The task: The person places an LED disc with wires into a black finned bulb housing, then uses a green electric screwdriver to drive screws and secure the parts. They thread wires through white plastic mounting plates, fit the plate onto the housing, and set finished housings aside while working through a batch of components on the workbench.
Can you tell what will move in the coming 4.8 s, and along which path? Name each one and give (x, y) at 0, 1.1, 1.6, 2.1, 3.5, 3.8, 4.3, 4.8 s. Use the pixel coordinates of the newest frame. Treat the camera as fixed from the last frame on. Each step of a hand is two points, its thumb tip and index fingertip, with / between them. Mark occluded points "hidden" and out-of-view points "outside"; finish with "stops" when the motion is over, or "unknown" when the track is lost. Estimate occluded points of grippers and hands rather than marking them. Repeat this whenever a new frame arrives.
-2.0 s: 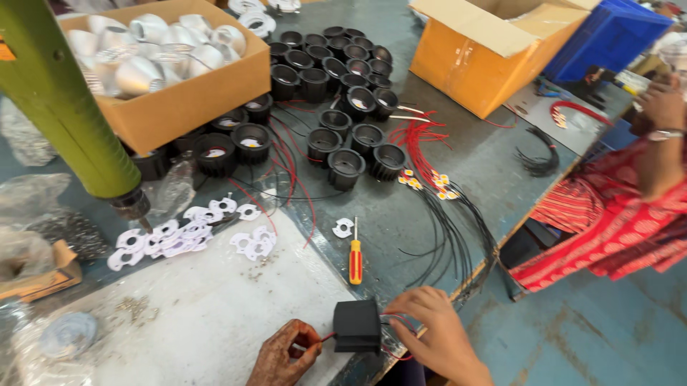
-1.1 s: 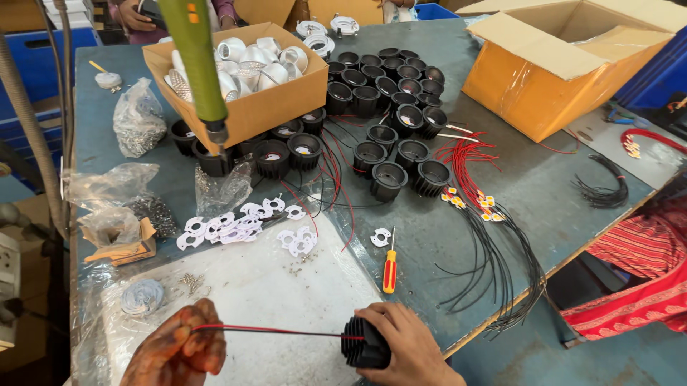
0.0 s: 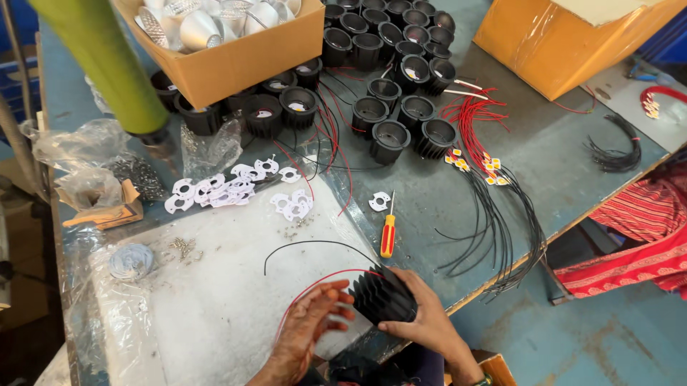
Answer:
black finned bulb housing: (383, 298) (364, 303) (378, 299) (381, 304) (387, 299) (385, 297) (378, 305) (372, 307)
LED disc with white plate and wires: (322, 277) (293, 280) (380, 303) (375, 302) hidden hidden (373, 304) (368, 306)
left hand: (328, 295)/(345, 288) (289, 276)/(297, 282) (317, 330)/(329, 329) (350, 315)/(348, 300) (383, 310)/(384, 306) (384, 311)/(384, 308) (363, 334)/(368, 328) (354, 356)/(365, 328)
right hand: (385, 328)/(391, 272) (363, 330)/(375, 275) (376, 329)/(364, 273) (374, 337)/(393, 275) (360, 324)/(389, 268) (362, 325)/(390, 267) (358, 336)/(388, 278) (354, 336)/(383, 278)

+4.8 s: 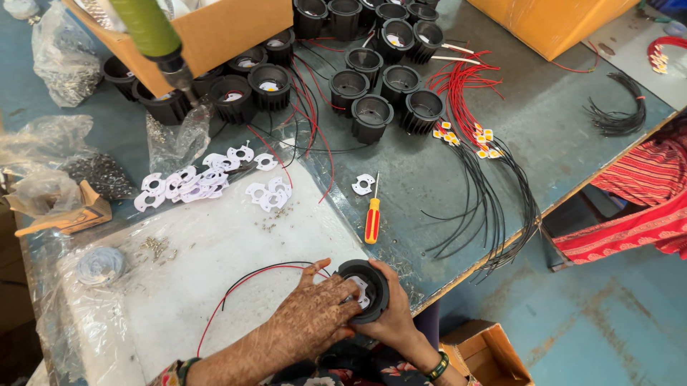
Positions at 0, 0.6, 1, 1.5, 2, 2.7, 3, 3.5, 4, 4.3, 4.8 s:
black finned bulb housing: (363, 291) (364, 291) (369, 288) (365, 292) (364, 287) (310, 246) (301, 264) (321, 269) (318, 289) (237, 231) (208, 184)
LED disc with white plate and wires: (359, 291) (359, 291) (359, 291) (360, 291) (358, 288) (358, 301) (358, 308) (358, 320) (339, 283) (329, 263) (298, 225)
left hand: (345, 340)/(355, 313) (350, 341)/(365, 312) (356, 334)/(368, 307) (351, 338)/(354, 315) (340, 316)/(348, 306) (305, 287)/(297, 265) (300, 299)/(290, 281) (315, 310)/(310, 299) (306, 323)/(284, 297) (257, 263)/(235, 252) (230, 192)/(217, 170)
right hand: (345, 320)/(373, 261) (347, 319)/(374, 261) (351, 318)/(379, 258) (349, 318)/(377, 260) (345, 317)/(371, 255) (364, 281)/(356, 274) (340, 291)/(345, 271) (356, 284)/(347, 269) (358, 300)/(370, 317) (381, 277)/(378, 299) (351, 241)/(359, 261)

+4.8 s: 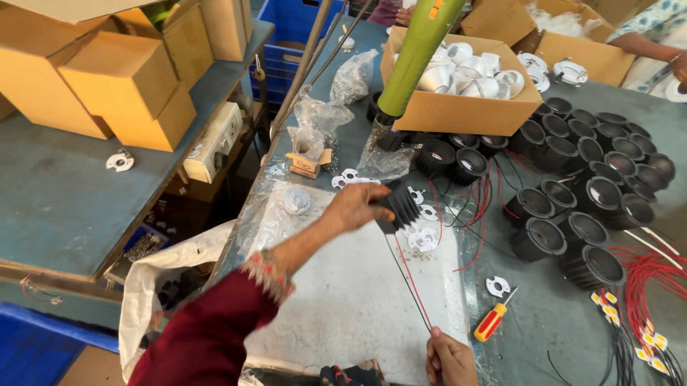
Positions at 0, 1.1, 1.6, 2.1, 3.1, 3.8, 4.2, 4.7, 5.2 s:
black finned bulb housing: (396, 206) (375, 82) (351, 101) (361, 103) (357, 113) stops
LED disc with white plate and wires: (410, 281) hidden hidden hidden (358, 112) stops
black finned bulb housing: (538, 240) (538, 240) (538, 240) (538, 240) (539, 242) (491, 265) (415, 308) (414, 315) (396, 277)
left hand: (388, 219)/(389, 199) (382, 90)/(383, 93) (363, 105)/(361, 107) (382, 113)/(374, 89) (524, 266)/(546, 240) (455, 279)/(461, 270) (370, 331)/(390, 301) (400, 368)/(405, 290) (369, 272)/(389, 257)

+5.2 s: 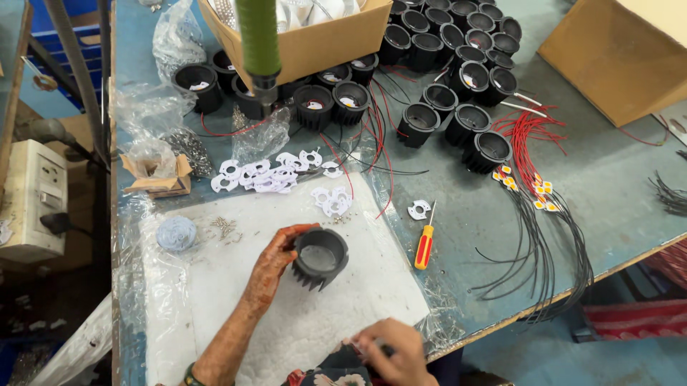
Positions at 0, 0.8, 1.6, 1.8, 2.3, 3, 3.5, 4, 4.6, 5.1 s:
black finned bulb housing: (319, 257) (323, 285) stops
white plastic mounting plate: (321, 196) (321, 196) (320, 200) (254, 252) (274, 231) (319, 221) (341, 221) (347, 229) (352, 283) (355, 283)
LED disc with red and black wires: hidden hidden hidden hidden (522, 196) (519, 184) (606, 169) (389, 315) (361, 281) (356, 281)
left hand: (299, 255)/(312, 228) (304, 243)/(314, 235) (316, 211)/(313, 201) (260, 252)/(253, 243) (276, 236)/(267, 226) (310, 232)/(318, 224) (333, 231)/(338, 216) (338, 228)/(338, 206) (348, 266)/(348, 259) (349, 275)/(354, 265)
right hand: (366, 341)/(366, 339) (352, 311)/(353, 309) (344, 310)/(346, 310) (391, 288)/(387, 291) (507, 191)/(510, 188) (520, 173)/(524, 177) (604, 179)/(598, 185) (401, 314)/(406, 316) (370, 287)/(377, 286) (365, 283)/(367, 269)

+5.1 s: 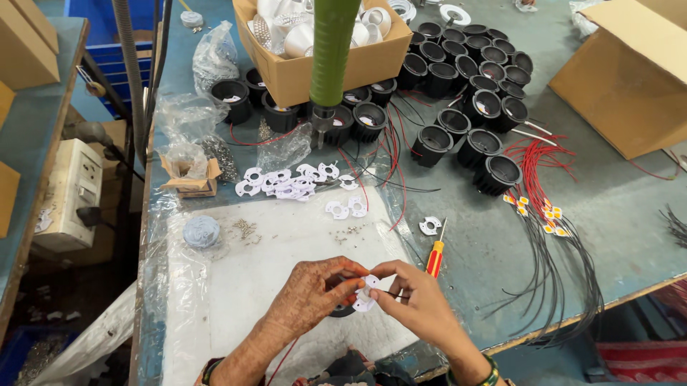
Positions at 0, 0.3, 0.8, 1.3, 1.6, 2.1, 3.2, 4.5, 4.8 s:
white plastic mounting plate: (366, 293) (367, 294) (342, 294) (329, 282) (318, 266) (313, 262) (319, 270) stops
LED disc with red and black wires: (366, 293) (367, 294) (342, 295) (329, 283) (317, 266) (313, 262) (318, 269) stops
thin paste applicator stick: hidden hidden hidden hidden hidden hidden (233, 232) (249, 209) (240, 216)
left hand: (360, 285)/(365, 276) (357, 298)/(360, 284) (337, 298)/(332, 289) (319, 285)/(321, 276) (311, 265)/(312, 260) (308, 262)/(307, 259) (312, 270)/(310, 266) stops
right hand: (375, 296)/(377, 282) (373, 295)/(373, 285) (349, 296)/(347, 285) (339, 281)/(334, 272) (319, 244)/(315, 226) (241, 233)/(236, 227) (242, 232)/(239, 230) (261, 204)/(258, 201) (255, 214)/(252, 210)

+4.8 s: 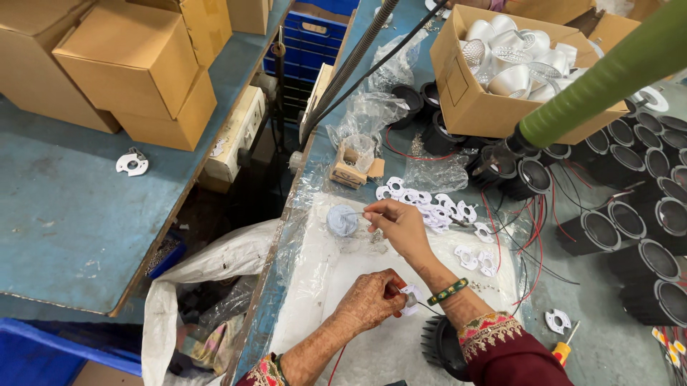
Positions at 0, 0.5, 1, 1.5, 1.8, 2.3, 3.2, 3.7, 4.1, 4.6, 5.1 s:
white plastic mounting plate: (409, 299) (408, 300) (408, 299) (409, 300) (409, 301) (409, 300) (337, 265) (339, 263) (339, 262) (343, 264) (342, 267)
LED disc with red and black wires: (409, 299) (408, 300) (408, 299) (409, 300) (409, 301) (409, 300) (337, 265) (339, 263) (339, 262) (343, 264) (344, 266)
thin paste applicator stick: (355, 213) (362, 208) (366, 207) (357, 219) (357, 221) (366, 210) (373, 205) (370, 224) (361, 250) (356, 259) (357, 261)
left hand: (402, 299)/(401, 292) (401, 299)/(398, 293) (401, 299)/(399, 292) (403, 298)/(400, 292) (402, 300)/(400, 293) (402, 299)/(400, 293) (330, 265)/(330, 261) (331, 263)/(332, 258) (330, 263)/(333, 259) (332, 266)/(336, 260) (333, 267)/(338, 262)
right hand: (370, 218)/(367, 213) (374, 213)/(371, 204) (379, 211)/(373, 207) (372, 219)/(365, 215) (373, 220)/(364, 219) (381, 213)/(372, 209) (391, 206)/(381, 204) (387, 224)/(378, 221) (377, 247)/(368, 245) (372, 256)/(365, 253) (370, 260)/(365, 258)

